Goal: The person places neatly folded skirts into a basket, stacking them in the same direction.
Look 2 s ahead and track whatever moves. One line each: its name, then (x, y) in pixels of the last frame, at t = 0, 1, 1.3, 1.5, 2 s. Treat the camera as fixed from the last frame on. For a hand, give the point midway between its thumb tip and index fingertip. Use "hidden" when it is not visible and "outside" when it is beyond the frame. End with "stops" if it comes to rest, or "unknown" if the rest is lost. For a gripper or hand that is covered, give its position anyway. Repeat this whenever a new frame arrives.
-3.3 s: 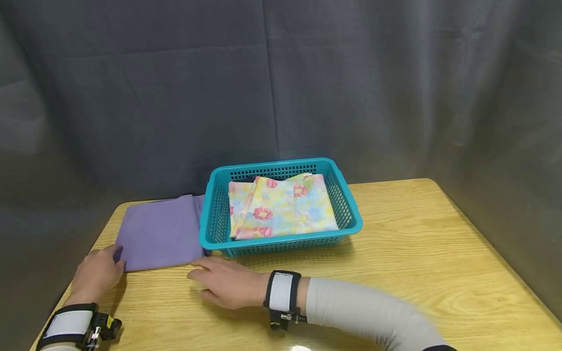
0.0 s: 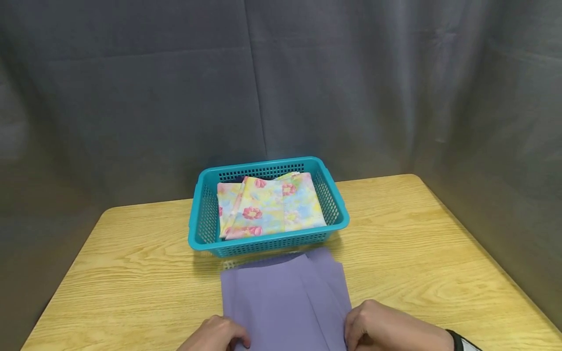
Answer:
left hand: (251, 345) (201, 306) (212, 303) (229, 302) (260, 292)
right hand: (346, 345) (376, 272) (364, 275) (349, 277) (322, 282)

